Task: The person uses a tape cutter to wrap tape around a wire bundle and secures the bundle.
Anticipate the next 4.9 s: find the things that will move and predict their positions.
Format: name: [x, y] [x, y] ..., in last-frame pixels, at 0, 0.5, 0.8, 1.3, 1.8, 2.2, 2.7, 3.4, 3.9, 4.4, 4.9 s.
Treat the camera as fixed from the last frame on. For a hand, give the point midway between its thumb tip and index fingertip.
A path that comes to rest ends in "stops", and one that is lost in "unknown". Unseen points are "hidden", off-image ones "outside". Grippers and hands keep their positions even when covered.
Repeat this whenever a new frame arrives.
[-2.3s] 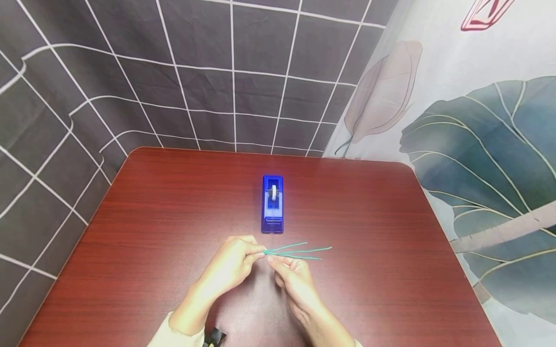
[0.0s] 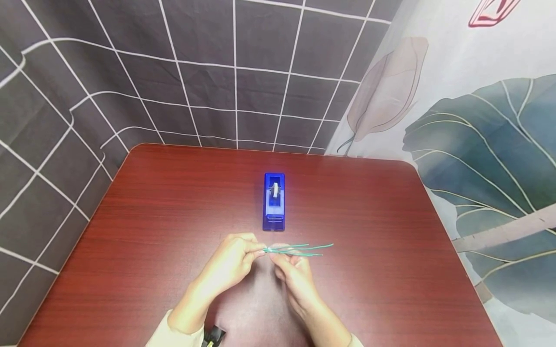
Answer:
right hand: [273, 254] [272, 269] [265, 275] [275, 242] [283, 252] [282, 253] [285, 254] [287, 250] [288, 250] [287, 249] [285, 245]

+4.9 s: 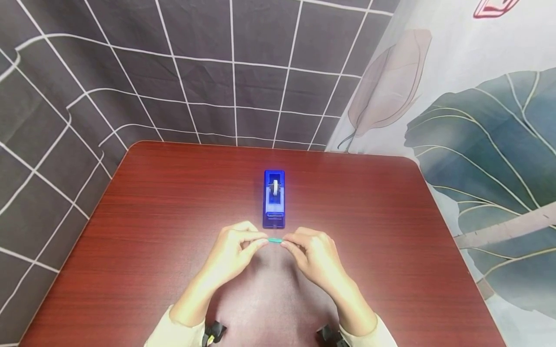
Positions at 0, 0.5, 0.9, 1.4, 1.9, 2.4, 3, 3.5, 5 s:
bundle of thin green wires: [275, 240] [275, 237] [277, 235] [276, 233] stops
left hand: [271, 242] [270, 235] [271, 235] [272, 233] [273, 233] [273, 233] [271, 229] stops
right hand: [284, 244] [285, 240] [285, 238] [286, 236] [288, 237] [286, 236] [287, 236] [288, 237] [290, 231]

